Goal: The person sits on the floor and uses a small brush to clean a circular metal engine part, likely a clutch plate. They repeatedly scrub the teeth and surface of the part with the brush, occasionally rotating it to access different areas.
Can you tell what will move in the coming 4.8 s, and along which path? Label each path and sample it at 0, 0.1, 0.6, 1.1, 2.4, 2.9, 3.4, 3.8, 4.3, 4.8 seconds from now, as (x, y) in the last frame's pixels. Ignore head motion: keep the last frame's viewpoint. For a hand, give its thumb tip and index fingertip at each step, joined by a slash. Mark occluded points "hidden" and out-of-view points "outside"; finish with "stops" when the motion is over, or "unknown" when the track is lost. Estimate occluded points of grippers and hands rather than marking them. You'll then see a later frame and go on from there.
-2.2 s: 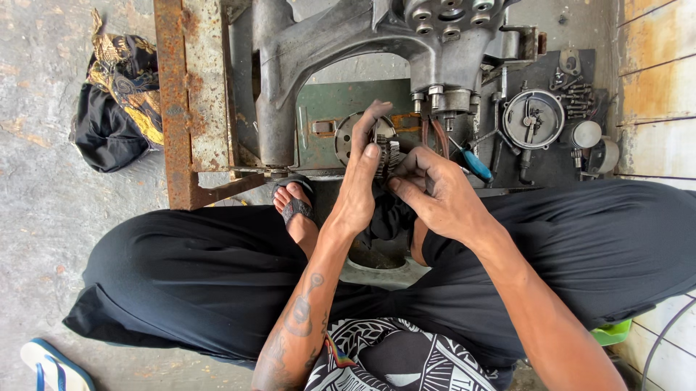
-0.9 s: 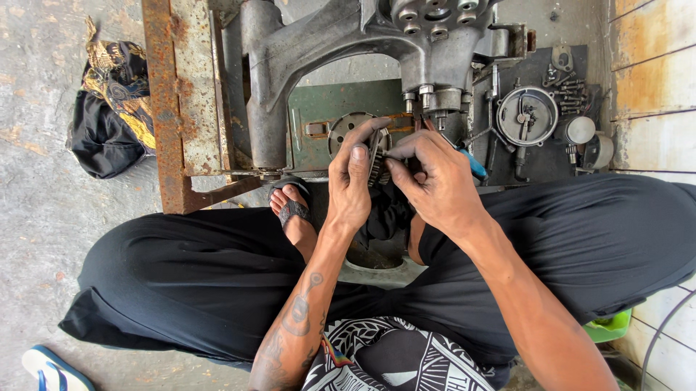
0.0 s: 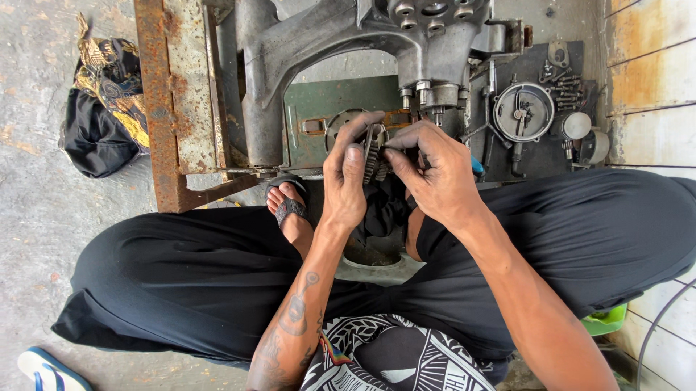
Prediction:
left hand: (351, 147)/(379, 114) (349, 147)/(378, 113) (357, 151)/(382, 118) (347, 136)/(355, 95) (355, 143)/(382, 111) (353, 141)/(377, 109) (352, 141)/(376, 110) (358, 146)/(384, 112) (361, 148)/(386, 116) (359, 148)/(386, 118)
right hand: (388, 149)/(391, 145) (391, 147)/(394, 143) (389, 149)/(390, 147) (407, 142)/(397, 144) (386, 151)/(387, 143) (381, 153)/(382, 148) (383, 152)/(384, 147) (388, 146)/(390, 142) stops

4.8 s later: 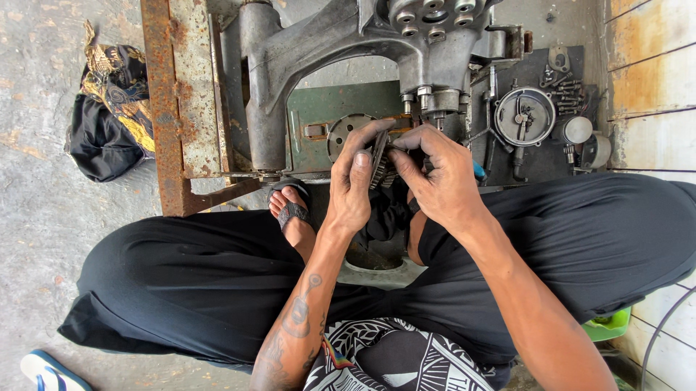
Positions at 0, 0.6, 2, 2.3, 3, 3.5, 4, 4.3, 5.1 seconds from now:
left hand: (362, 153)/(388, 122) (363, 145)/(363, 101) (347, 145)/(377, 112) (358, 148)/(385, 118) (359, 150)/(385, 120) (361, 151)/(367, 104) (348, 143)/(372, 104) (350, 144)/(379, 107) (349, 146)/(378, 112)
right hand: (392, 149)/(393, 147) (388, 165)/(382, 167) (397, 149)/(397, 149) (389, 153)/(390, 149) (388, 156)/(391, 153) (394, 161)/(387, 162) (389, 167)/(388, 168) (394, 149)/(395, 144) (382, 157)/(382, 153)

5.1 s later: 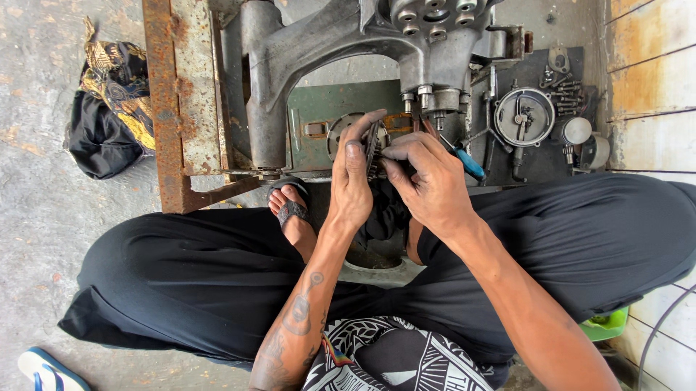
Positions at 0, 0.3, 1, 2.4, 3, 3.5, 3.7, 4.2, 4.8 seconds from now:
right hand: (384, 156)/(383, 153) (393, 150)/(394, 146) (398, 153)/(396, 150) (395, 166)/(394, 166) (394, 149)/(395, 144) (386, 155)/(383, 152) (384, 155)/(383, 154) (394, 149)/(395, 147) (393, 153)/(392, 151)

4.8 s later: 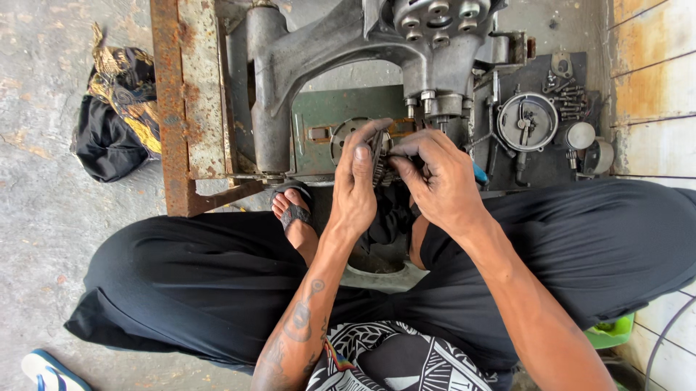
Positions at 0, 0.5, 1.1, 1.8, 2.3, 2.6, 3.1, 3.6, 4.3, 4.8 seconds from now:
left hand: (359, 148)/(387, 119) (363, 150)/(391, 120) (361, 148)/(386, 118) (359, 151)/(374, 105) (350, 150)/(380, 115) (361, 150)/(386, 115) (356, 146)/(386, 116) (351, 150)/(383, 118) (360, 152)/(385, 120) (356, 150)/(375, 110)
right hand: (395, 155)/(394, 154) (397, 149)/(397, 147) (406, 151)/(401, 147) (393, 168)/(392, 168) (396, 150)/(397, 145) (389, 156)/(391, 149) (388, 155)/(388, 151) (402, 148)/(401, 146) (393, 152)/(394, 148) (403, 154)/(393, 156)

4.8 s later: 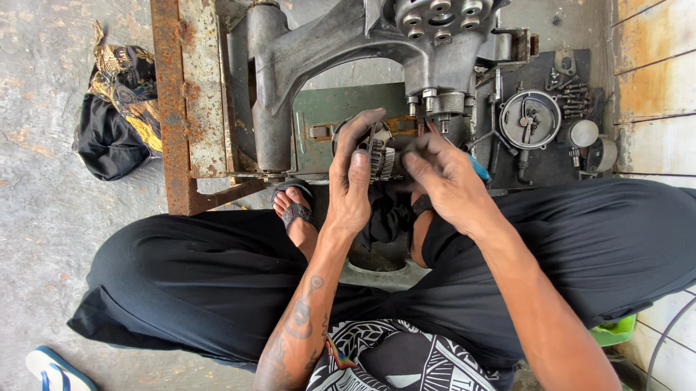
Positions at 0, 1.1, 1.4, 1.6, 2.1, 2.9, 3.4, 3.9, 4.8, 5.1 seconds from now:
small dark cleaning brush: (401, 159) (388, 156) (388, 154) (389, 150) (393, 149) (386, 155) (392, 151) (393, 157) (394, 163) (390, 169)
right hand: (404, 155)/(394, 157) (389, 157)/(387, 152) (393, 154)/(389, 151) (394, 150)/(392, 145) (400, 149)/(394, 145) (390, 157)/(386, 155) (398, 152)/(397, 149) (397, 156)/(395, 153) (395, 169)/(395, 165) (391, 176)/(390, 171)

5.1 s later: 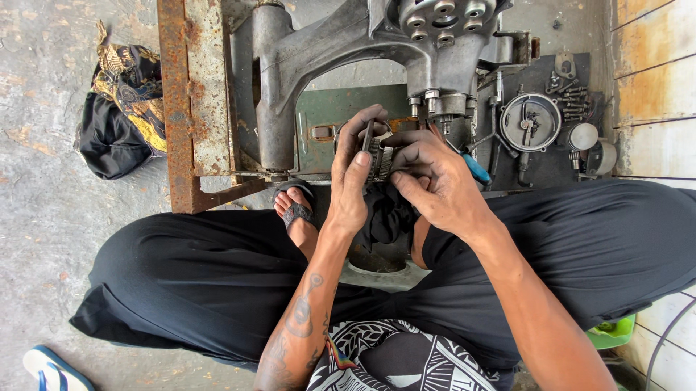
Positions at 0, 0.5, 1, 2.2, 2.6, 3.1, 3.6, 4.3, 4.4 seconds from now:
toothed metal clutch hub: (377, 153) (383, 154) (384, 152) (374, 147) (384, 155) (390, 158) (383, 154) (391, 159) (392, 159)
small dark cleaning brush: (394, 168) (393, 154) (393, 158) (387, 175) (404, 148) (399, 153) (409, 145) (402, 149) (401, 149)
left hand: (364, 152)/(375, 108) (369, 154)/(389, 116) (370, 156)/(386, 119) (360, 144)/(366, 97) (367, 150)/(391, 111) (384, 159)/(399, 124) (365, 149)/(388, 115) (383, 158)/(400, 124) (384, 157)/(399, 124)
right hand: (394, 175)/(393, 170) (396, 156)/(396, 151) (397, 159)/(395, 156) (385, 185)/(385, 178) (411, 154)/(408, 146) (400, 155)/(400, 150) (412, 147)/(414, 144) (403, 149)/(402, 146) (401, 152)/(402, 147)

